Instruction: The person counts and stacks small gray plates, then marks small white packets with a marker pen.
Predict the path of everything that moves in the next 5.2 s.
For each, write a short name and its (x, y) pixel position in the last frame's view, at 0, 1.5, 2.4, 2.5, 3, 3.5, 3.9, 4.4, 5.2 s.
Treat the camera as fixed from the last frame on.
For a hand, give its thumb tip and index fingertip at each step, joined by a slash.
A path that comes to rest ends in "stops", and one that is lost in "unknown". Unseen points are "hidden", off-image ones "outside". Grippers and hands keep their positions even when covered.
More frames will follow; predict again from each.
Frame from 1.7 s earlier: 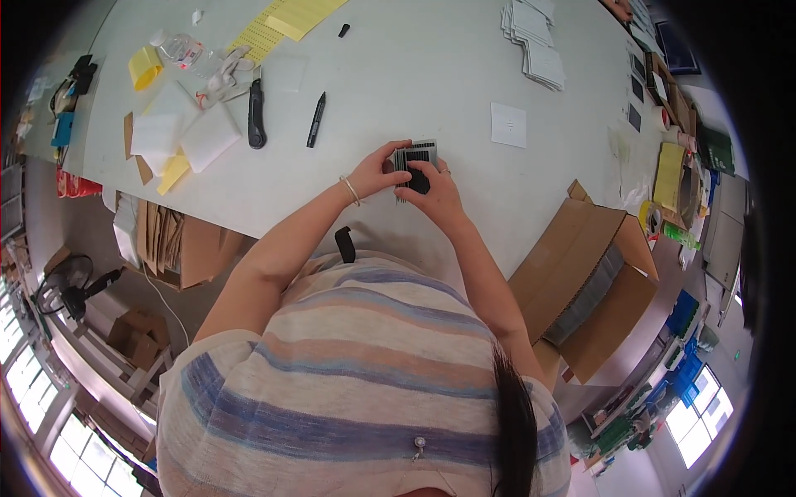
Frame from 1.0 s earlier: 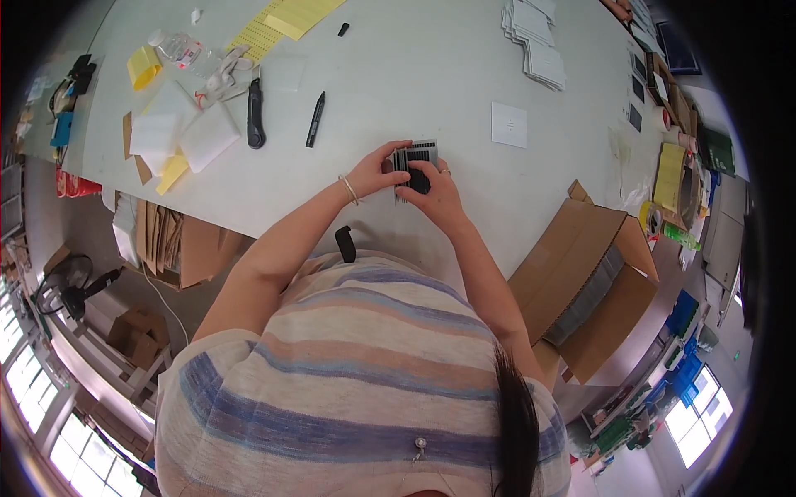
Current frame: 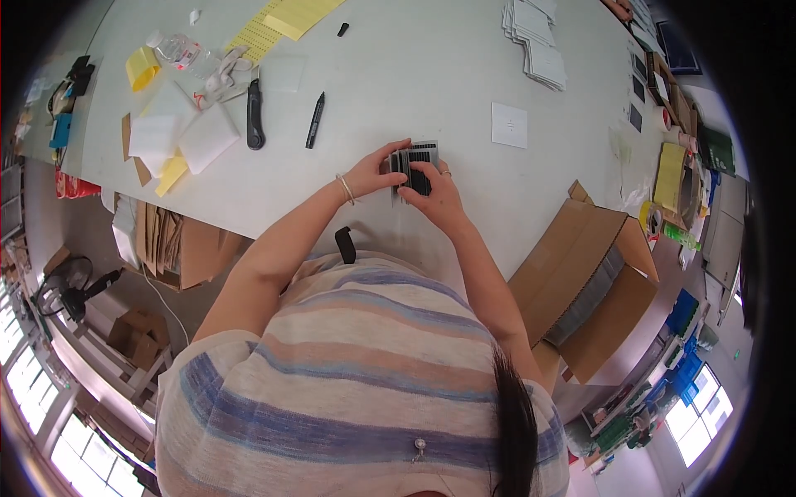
stack of small gray plates: (414, 166) (406, 165) (409, 164) (408, 167) (383, 172) (428, 167) (431, 174) stops
pile of small white packets: (545, 66) (545, 66) (545, 66) (545, 66) (545, 66) (545, 66) (545, 66) (537, 67) (474, 95)
small white square plate: (509, 124) (509, 124) (422, 156) hidden hidden hidden hidden hidden hidden
left hand: (405, 178)/(410, 141) (408, 180)/(418, 139) (405, 180)/(415, 143) (405, 184)/(414, 144) (393, 171)/(374, 154) (413, 172)/(409, 148) (412, 174)/(404, 145) (410, 185)/(405, 155) (412, 178)/(409, 152)
right hand: (402, 193)/(413, 165) (416, 186)/(421, 153) (430, 171)/(438, 152) (421, 183)/(425, 163) (391, 200)/(405, 172) (425, 173)/(439, 162) (458, 141)/(488, 126) (525, 66)/(565, 64) (465, 107)/(502, 83)

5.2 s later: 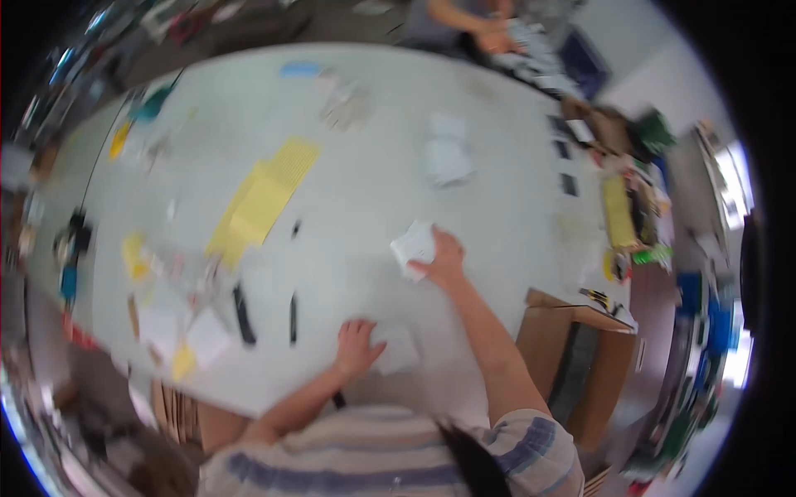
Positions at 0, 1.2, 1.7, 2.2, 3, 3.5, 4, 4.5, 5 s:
black marker pen: (294, 318) (311, 347) (319, 296) (298, 299) hidden hidden (432, 300) (429, 305) (411, 281)
pile of small white packets: (415, 250) hidden hidden hidden hidden (377, 294) (377, 294) (383, 287) (379, 286)
left hand: (382, 344)/(374, 323) (323, 352)/(318, 351) (311, 366)/(308, 360) unknown
right hand: (410, 265)/(436, 227) (310, 358)/(291, 345) (302, 328)/(291, 316) (294, 317)/(286, 308) (325, 318)/(327, 312) (430, 287)/(426, 287) (418, 291)/(424, 279) (417, 295)/(418, 284) (402, 267)/(395, 269)

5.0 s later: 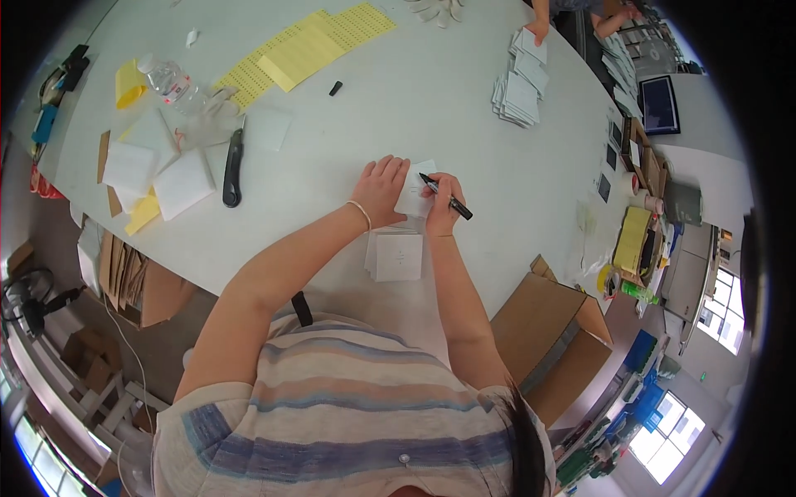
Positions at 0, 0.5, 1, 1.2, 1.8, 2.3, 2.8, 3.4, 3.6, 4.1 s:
black marker pen: (446, 196) (444, 199) (442, 200) (448, 209) (440, 216) (445, 215) (465, 207) (448, 202) (442, 200) (442, 199)
small white packet: (414, 190) (414, 190) (414, 190) (414, 190) (414, 190) (414, 190) (414, 193) (399, 262) stops
right hand: (444, 178)/(433, 178) (430, 175)/(428, 186) (428, 177)/(427, 188) (435, 184)/(430, 195) (427, 192)/(426, 202) (431, 191)/(429, 203) (458, 183)/(453, 190) (433, 180)/(434, 190) (426, 178)/(429, 188) (426, 178)/(429, 188)

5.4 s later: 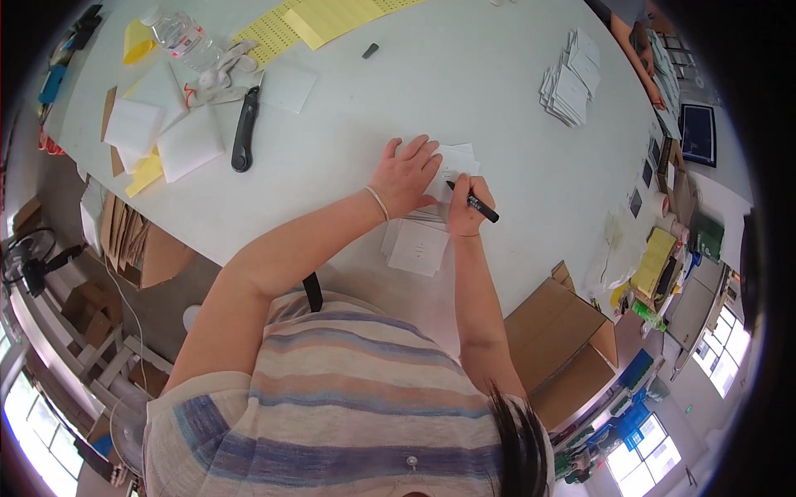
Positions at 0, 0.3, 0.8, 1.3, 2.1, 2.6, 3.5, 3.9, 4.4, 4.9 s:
black marker pen: (474, 203) (473, 201) (496, 199) (471, 189) (472, 203) (472, 204) (477, 191) (471, 183) (480, 195) (473, 199)
small white packet: (446, 174) (446, 174) (427, 238) (422, 250) (422, 250) (422, 250) hidden hidden hidden hidden
left hand: (430, 200)/(438, 158) (430, 199)/(439, 158) (416, 241)/(425, 207) (427, 197)/(435, 159) (426, 198)/(435, 160) unknown
right hand: (459, 176)/(459, 188) (460, 176)/(460, 190) (490, 171)/(484, 182) (457, 162)/(459, 174) (459, 176)/(460, 189) (458, 176)/(459, 190) (461, 164)/(462, 176) (457, 157)/(459, 170) (466, 168)/(465, 183) (458, 174)/(460, 186)

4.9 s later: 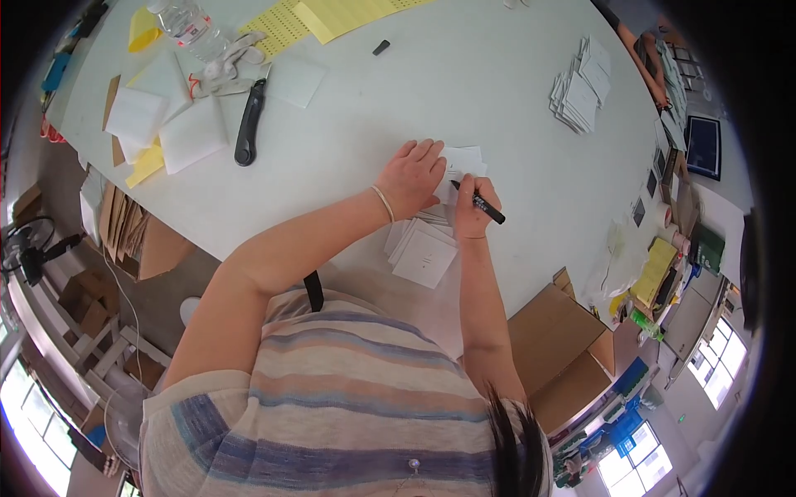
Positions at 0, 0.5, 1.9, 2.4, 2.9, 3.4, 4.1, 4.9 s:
stack of small gray plates: (419, 247) (419, 247) (419, 247) (419, 247) (419, 247) (433, 259) (405, 245) (405, 245)
black marker pen: (479, 203) (502, 206) (490, 205) (484, 207) (516, 226) (472, 270) (469, 246) (477, 191)
small white packet: (455, 175) (460, 180) (427, 258) (427, 258) (427, 258) hidden hidden hidden
small white packet: hidden hidden (460, 176) (460, 176) (459, 183) (435, 245) (412, 243) (412, 243)
left hand: (434, 199)/(442, 160) (433, 200)/(443, 165) (433, 201)/(447, 168) (432, 201)/(448, 167) (431, 202)/(447, 173) (410, 252)/(412, 213) (410, 209)/(402, 159) (432, 192)/(459, 142)
right hand: (465, 176)/(467, 189) (495, 178)/(488, 189) (477, 177)/(474, 191) (474, 178)/(473, 194) (521, 203)/(512, 200) (476, 253)/(485, 245) (467, 223)/(482, 211) (469, 164)/(468, 173)

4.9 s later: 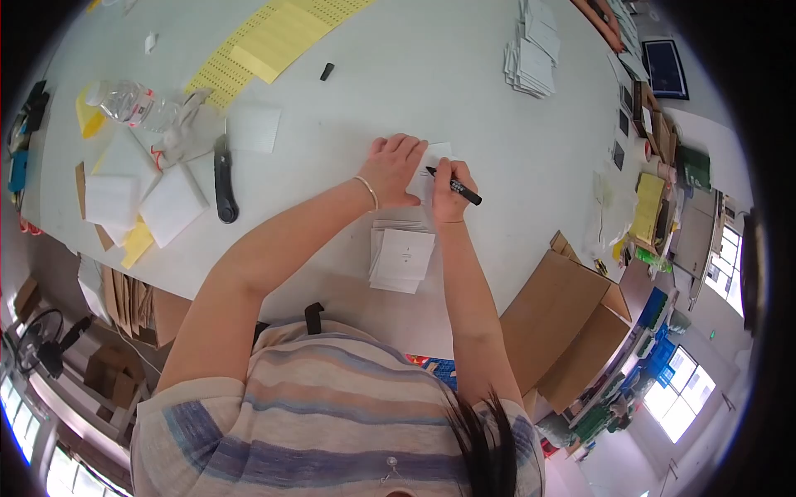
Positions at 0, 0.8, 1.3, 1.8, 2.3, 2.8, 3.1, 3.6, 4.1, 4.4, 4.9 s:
black marker pen: (455, 186) (461, 196) (457, 203) (483, 199) (467, 193) (468, 202) (460, 205) (477, 205) (463, 191) (457, 190) (456, 203)
small white packet: (427, 171) (427, 171) (427, 171) (431, 182) (411, 246) (411, 246) (411, 246) (411, 246) hidden hidden hidden
small white packet: hidden hidden hidden hidden (435, 175) (435, 175) (435, 175) (434, 177) (413, 256) stops
left hand: (413, 199)/(426, 144) (415, 198)/(426, 147) (416, 198)/(426, 146) (414, 208)/(422, 159) (421, 209)/(427, 163) (411, 201)/(427, 161) (414, 201)/(425, 161) (412, 200)/(426, 162) (409, 238)/(425, 196) (410, 201)/(423, 162) (411, 200)/(424, 162)
right hand: (442, 162)/(443, 171) (448, 170)/(445, 181) (444, 177)/(441, 189) (478, 172)/(468, 182) (455, 166)/(451, 178) (456, 175)/(452, 188) (450, 179)/(448, 192) (471, 179)/(465, 192) (451, 167)/(449, 179) (444, 166)/(446, 179) (444, 178)/(445, 190)

